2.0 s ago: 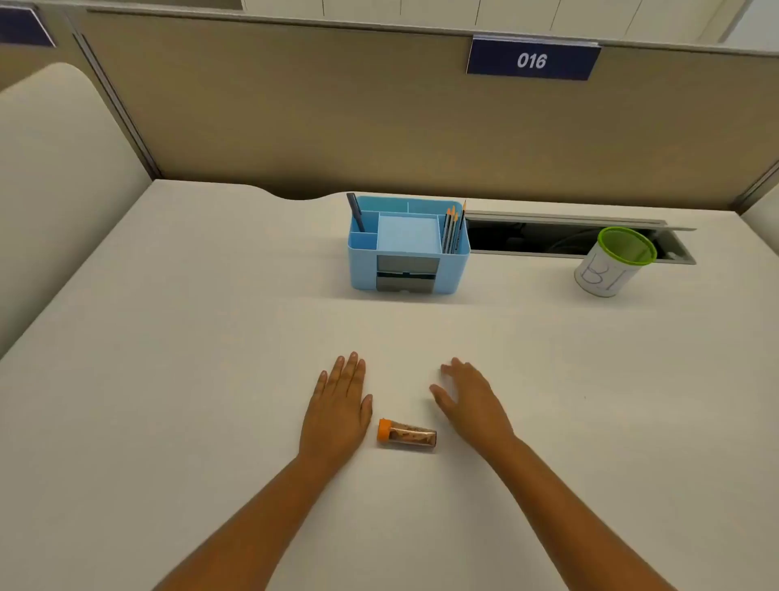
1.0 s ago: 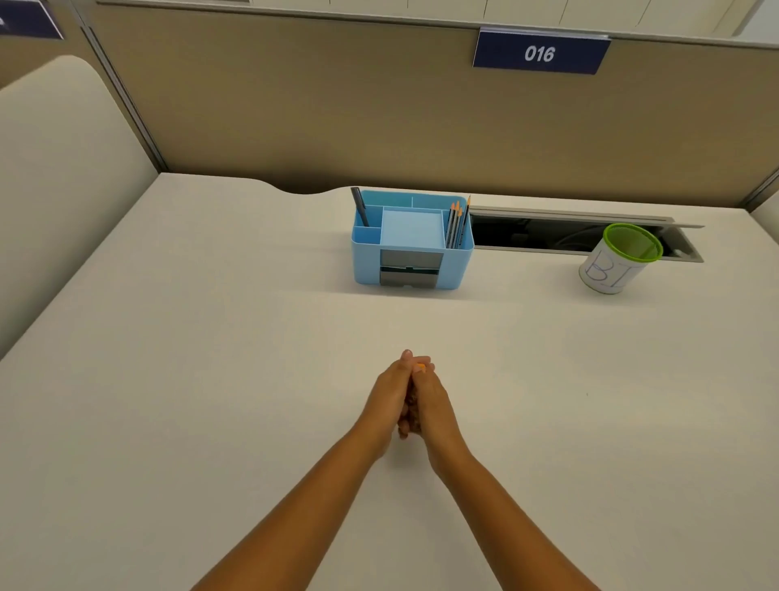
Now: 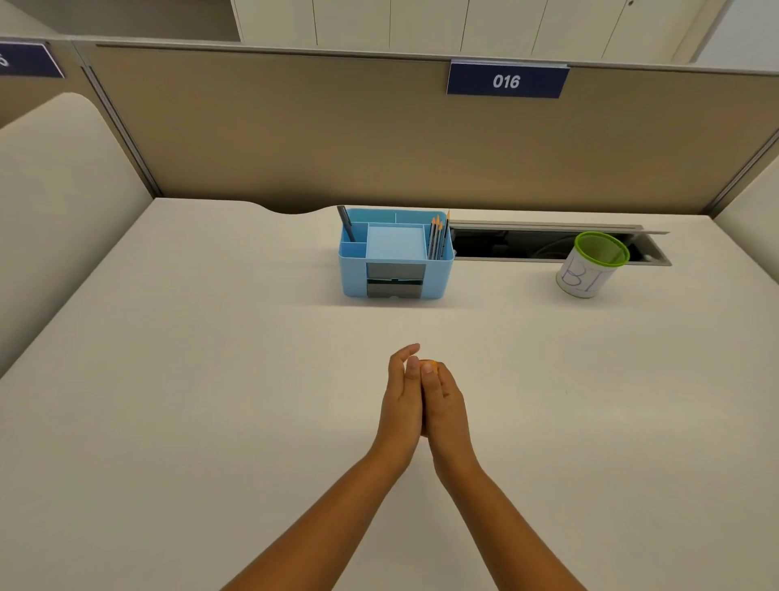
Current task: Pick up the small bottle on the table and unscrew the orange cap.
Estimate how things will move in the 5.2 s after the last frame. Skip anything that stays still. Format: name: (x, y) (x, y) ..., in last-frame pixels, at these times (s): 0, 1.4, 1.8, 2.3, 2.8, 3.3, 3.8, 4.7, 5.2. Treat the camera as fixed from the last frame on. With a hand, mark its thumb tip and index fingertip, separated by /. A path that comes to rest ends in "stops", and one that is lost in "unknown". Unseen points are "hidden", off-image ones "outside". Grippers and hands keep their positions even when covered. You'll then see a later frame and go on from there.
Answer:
small clear bottle: hidden (434, 388) (434, 385) (445, 357) (444, 357) (442, 353) (424, 356) (427, 354) (435, 354)
orange bottle cap: (431, 363) (436, 361) (430, 357) (443, 335) (446, 330) (442, 327) (430, 306) (424, 305) (376, 330)
left hand: (416, 357)/(432, 347) (435, 352)/(457, 350) (444, 347)/(467, 348) (441, 324)/(456, 323) (443, 321)/(456, 314) (439, 311)/(470, 318) (423, 295)/(450, 306) (407, 287)/(452, 304) (372, 314)/(388, 321)
right hand: (414, 364)/(403, 385) (445, 346)/(422, 400) (452, 344)/(418, 377) (425, 348)/(411, 360) (417, 351)/(417, 348) (412, 348)/(411, 345) (398, 358)/(401, 358) (397, 352)/(405, 350) (433, 348)/(420, 337)

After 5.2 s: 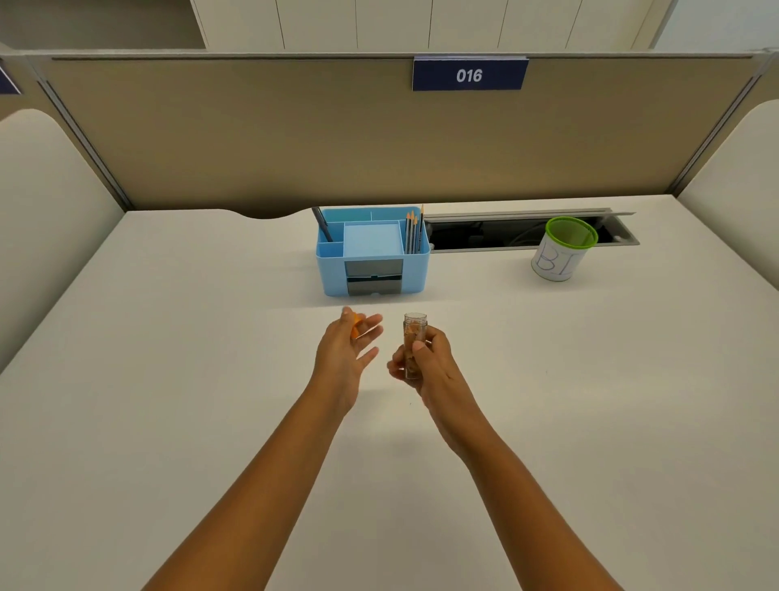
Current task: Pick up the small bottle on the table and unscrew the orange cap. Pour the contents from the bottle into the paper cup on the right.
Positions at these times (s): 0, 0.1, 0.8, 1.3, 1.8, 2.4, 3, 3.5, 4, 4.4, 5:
small clear bottle: (415, 345) (420, 341) (538, 292) (600, 245) (600, 232) (592, 235) (605, 213) (596, 220) stops
orange bottle cap: (355, 325) (349, 334) (378, 380) (382, 375) (382, 382) stops
left hand: (351, 310)/(369, 316) (361, 328)/(363, 326) (387, 380)/(378, 370) (394, 372)/(381, 377) (399, 369)/(380, 370) (403, 371)/(379, 371) (402, 368)/(379, 372) (402, 368)/(378, 375) stops
right hand: (412, 338)/(399, 329) (418, 338)/(407, 327) (541, 285)/(536, 278) (590, 233)/(598, 241) (593, 226)/(605, 228) (585, 231)/(603, 220) (601, 220)/(613, 211) (592, 223)/(603, 208) (593, 223)/(606, 207) (594, 221)/(605, 205) (593, 224)/(603, 212)

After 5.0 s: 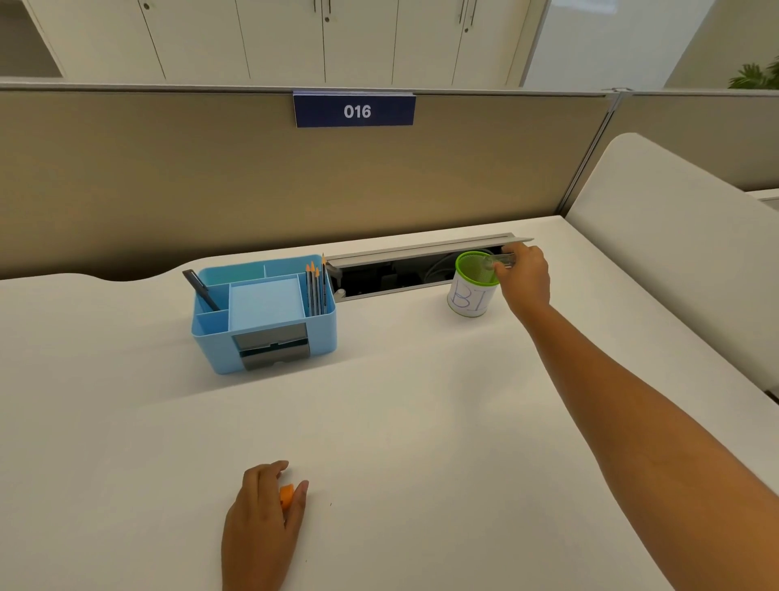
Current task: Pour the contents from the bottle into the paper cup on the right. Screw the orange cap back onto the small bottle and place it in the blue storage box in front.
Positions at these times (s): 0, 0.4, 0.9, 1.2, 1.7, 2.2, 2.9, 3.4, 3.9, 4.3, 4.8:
small clear bottle: (502, 260) (504, 261) (396, 341) (321, 467) (304, 503) (302, 493) (304, 487) (303, 472) (308, 476) (302, 496) (305, 486)
orange bottle cap: (287, 496) (283, 492) (293, 500) (287, 509) (248, 493) (265, 475) (276, 469) (282, 457) (288, 458) (287, 453) (277, 459)
left hand: (307, 470)/(290, 477) (308, 476)/(286, 486) (316, 497)/(299, 494) (309, 520)/(296, 494) (238, 480)/(261, 477) (258, 462)/(282, 462) (271, 466)/(295, 451) (270, 446)/(295, 426) (282, 450)/(306, 429) (274, 445)/(303, 428) (273, 453)/(289, 428)
right hand: (499, 261)/(506, 248) (498, 262)/(508, 254) (400, 345)/(402, 338) (327, 476)/(330, 464) (311, 509)/(314, 496) (299, 498)/(308, 479) (323, 476)/(300, 495) (316, 472)/(286, 491) (314, 469)/(285, 496) (316, 467)/(270, 517) (321, 453)/(275, 497)

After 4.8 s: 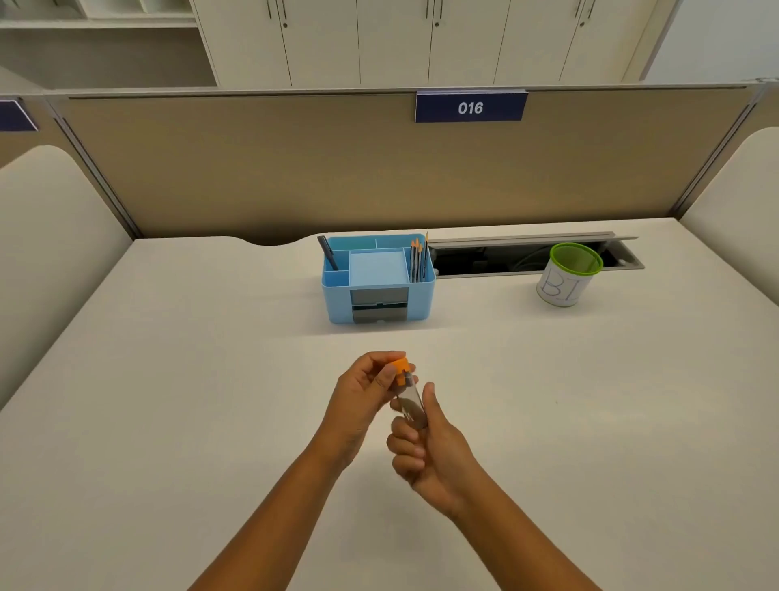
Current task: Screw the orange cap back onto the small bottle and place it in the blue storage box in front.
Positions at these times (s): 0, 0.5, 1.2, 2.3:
small clear bottle: (411, 401) (399, 395) (393, 408) (384, 272)
orange bottle cap: (400, 367) (377, 382) (367, 410) (361, 274)
left hand: (395, 366)/(405, 353) (376, 377)/(379, 364) (364, 404)/(364, 406) (364, 296)/(350, 269)
right hand: (426, 379)/(389, 404) (411, 396)/(408, 396) (406, 399)/(412, 402) (390, 292)/(402, 266)

